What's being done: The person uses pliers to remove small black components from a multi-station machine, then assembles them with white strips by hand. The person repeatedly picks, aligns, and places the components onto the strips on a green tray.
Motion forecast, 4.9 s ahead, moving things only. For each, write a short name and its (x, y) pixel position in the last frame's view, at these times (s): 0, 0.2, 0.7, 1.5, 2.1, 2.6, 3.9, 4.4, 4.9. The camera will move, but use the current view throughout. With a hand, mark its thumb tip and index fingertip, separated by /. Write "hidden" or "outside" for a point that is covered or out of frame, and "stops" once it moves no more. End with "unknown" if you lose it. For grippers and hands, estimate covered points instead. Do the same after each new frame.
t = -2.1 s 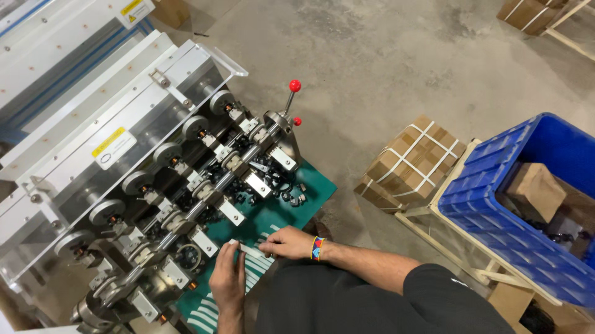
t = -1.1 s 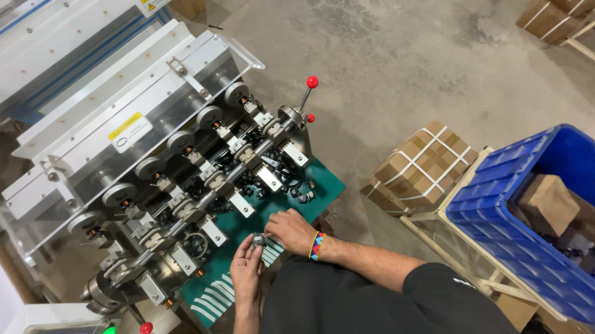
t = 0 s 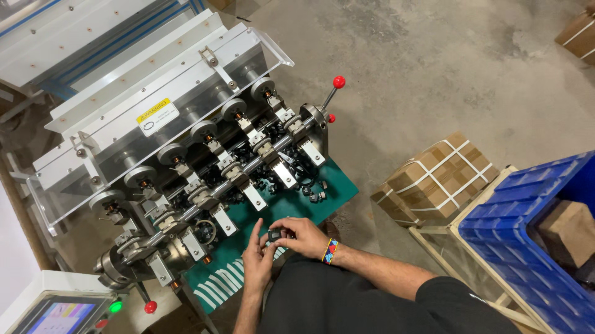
small black coil bobbin: (274, 236) (289, 239) (317, 200) (311, 205) stops
small black coil bobbin: (207, 259) (207, 259) (207, 259) (207, 259) (216, 270) (240, 279) (264, 230) (245, 266) (246, 257)
white tape strip: (273, 236) (289, 239) hidden hidden hidden hidden hidden hidden hidden
white tape strip: hidden hidden (296, 223) (296, 223) (296, 223) (296, 223) (296, 223) (297, 225) (274, 263)
left hand: (274, 244)/(260, 220) (289, 248)/(279, 219) (242, 226)/(230, 221) (227, 242)/(226, 235) (233, 279)/(235, 271) (236, 287)/(230, 272) (266, 236)/(260, 230) (250, 270)/(240, 264) (253, 263)/(238, 247)
right hand: (277, 243)/(272, 227) (291, 249)/(286, 237) (315, 206)/(312, 194) (283, 249)/(281, 244) (210, 255)/(210, 264) (243, 263)/(256, 279) (276, 253)/(283, 262) (285, 223)/(281, 214) (259, 264)/(257, 258)

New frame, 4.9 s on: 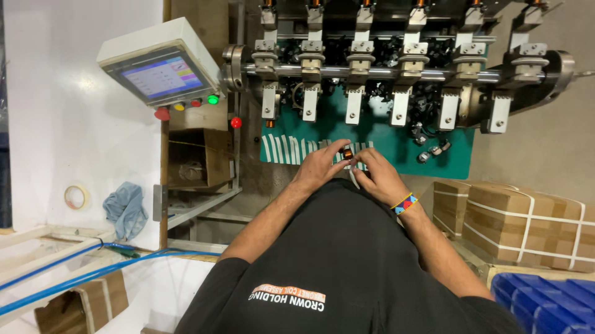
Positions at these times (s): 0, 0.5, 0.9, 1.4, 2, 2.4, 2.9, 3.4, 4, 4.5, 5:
small black coil bobbin: (347, 153) (370, 149) (379, 150) (365, 154) (366, 165) (404, 158) (424, 156) stops
small black coil bobbin: (271, 122) (271, 122) (271, 122) (271, 122) (271, 122) (271, 122) (271, 122) (271, 128) (281, 165) (320, 152) (354, 145)
white tape strip: (354, 174) (373, 157) (374, 152) (366, 153) (363, 164) hidden hidden hidden hidden hidden hidden
left hand: (348, 163)/(348, 139) (368, 158)/(369, 141) (374, 155)/(380, 146) (359, 158)/(366, 135) (359, 167)/(368, 137) (331, 139)/(329, 134) (299, 123)/(298, 119) (287, 155)/(291, 149) (280, 173)/(285, 158) (321, 159)/(325, 142) (349, 154)/(347, 142)
right hand: (356, 169)/(357, 162) (382, 173)/(379, 177) (398, 155)/(398, 150) (378, 155)/(377, 146) (367, 175)/(367, 159) (396, 161)/(400, 152) (367, 164)/(366, 155) (276, 120)/(271, 128) (296, 155)/(297, 175) (332, 173)/(335, 171) (349, 168)/(345, 180)

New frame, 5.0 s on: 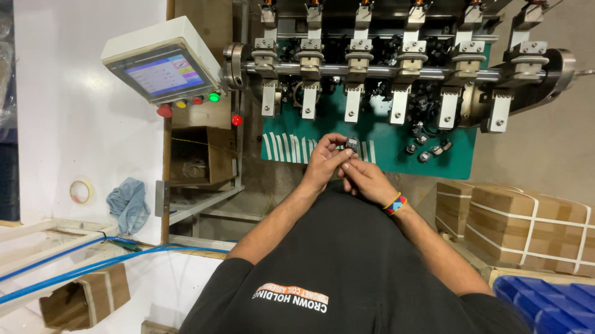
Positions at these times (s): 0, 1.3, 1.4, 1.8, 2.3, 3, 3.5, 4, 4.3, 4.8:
small black coil bobbin: (351, 144) (347, 156) (345, 157) (337, 152) (344, 157) (378, 164) (433, 158) (423, 161) stops
white tape strip: (372, 151) (352, 158) (350, 158) (340, 156) (347, 156) (374, 165) hidden hidden hidden hidden
left hand: (347, 152)/(345, 140) (343, 163)/(347, 144) (340, 162)/(341, 145) (326, 156)/(333, 150) (332, 168)/(340, 134) (386, 168)/(382, 150) (396, 162)/(390, 155) (391, 104)/(381, 70) (383, 86)/(378, 52) (375, 104)/(370, 85)
right hand: (346, 167)/(342, 178) (349, 157)/(350, 145) (348, 165)/(356, 146) (343, 159)/(343, 157) (348, 160)/(350, 152) (389, 171)/(388, 161) (436, 159)/(443, 158) (418, 192)/(422, 185) (409, 201)/(411, 199) (399, 197)/(400, 198)

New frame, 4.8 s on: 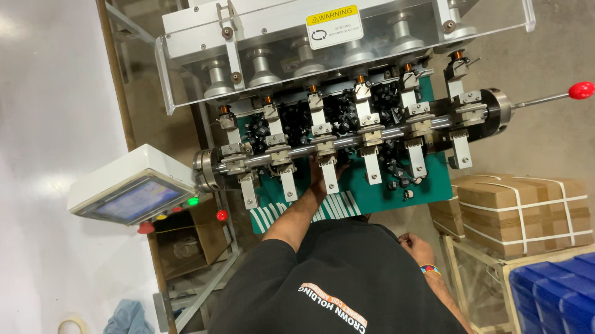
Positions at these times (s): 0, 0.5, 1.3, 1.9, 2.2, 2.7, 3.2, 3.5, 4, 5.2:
handful of black bobbins: hidden hidden hidden hidden (323, 191) (336, 214) (348, 214) (366, 215) (409, 211) (397, 222)
left hand: (349, 163)/(339, 146) (338, 163)/(331, 149) (349, 162)/(344, 141) (345, 159)/(342, 147) (329, 164)/(346, 165) (343, 199)/(355, 193) (363, 202)/(362, 208) (377, 201)/(382, 207) (419, 194)/(423, 203) (405, 207)/(405, 200)
right hand: (398, 238)/(400, 237) (399, 240)/(397, 237) (397, 242)/(396, 240) (395, 244)/(394, 241) (387, 234)/(390, 233) (354, 199)/(357, 192) (364, 215)/(375, 192) (388, 214)/(382, 202) (427, 205)/(423, 193) (457, 171)/(452, 170)

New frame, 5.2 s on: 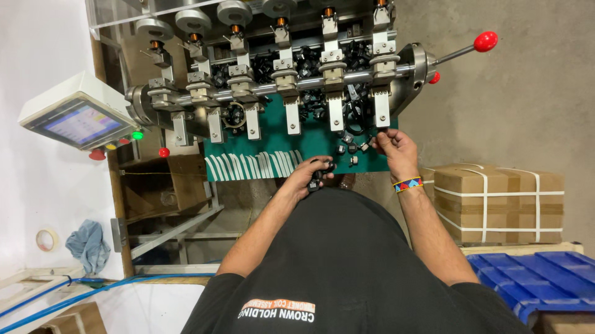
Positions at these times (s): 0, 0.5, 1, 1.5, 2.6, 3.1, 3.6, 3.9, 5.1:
handful of black bobbins: (318, 177) (321, 176) (306, 183) (293, 164) (260, 178) (240, 185) (225, 167) (221, 164) (198, 167)
empty black bobbin: hidden (337, 156) (339, 136) (337, 136) (337, 136) hidden hidden hidden hidden
empty black bobbin: hidden hidden hidden (303, 156) (291, 141) stops
empty black bobbin: hidden hidden hidden hidden (281, 158) (280, 143) (283, 142) stops
left hand: (326, 163)/(330, 158) (330, 152)/(333, 157) (312, 162)/(314, 157) (303, 162)/(298, 150) (262, 155)/(266, 160) (244, 168)/(252, 165) (234, 174)/(232, 158) (229, 171)/(222, 155) (195, 173)/(190, 162)
right hand: (382, 133)/(381, 132) (338, 165)/(339, 154) (339, 136)/(341, 136) (310, 158)/(306, 160) (273, 169)/(273, 154) (264, 150)/(267, 146) (261, 147)/(267, 146) (249, 158)/(250, 157) (205, 168)/(207, 167)

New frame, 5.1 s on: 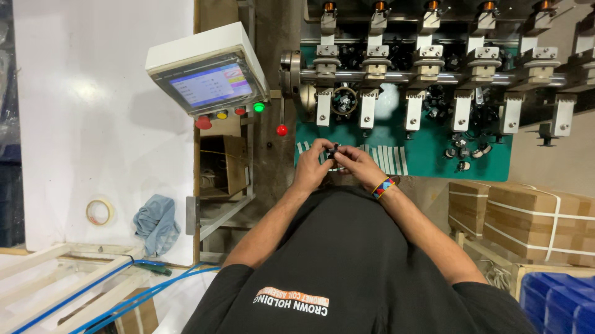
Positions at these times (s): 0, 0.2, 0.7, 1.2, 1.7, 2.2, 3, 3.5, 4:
left hand: (333, 158)/(330, 145) (326, 158)/(322, 141) (327, 181)/(318, 171) (306, 197)/(300, 200) (331, 184)/(328, 187) (358, 191)/(349, 191) (370, 205)/(357, 205) (390, 199)/(380, 201) (384, 203)/(375, 204)
right hand: (339, 154)/(333, 153) (328, 154)/(324, 150) (326, 131)/(322, 134) (361, 162)/(370, 151) (450, 150)/(489, 137) (469, 148)/(487, 137) (472, 150)/(481, 138) (485, 155)/(494, 141) (486, 159)/(494, 145)

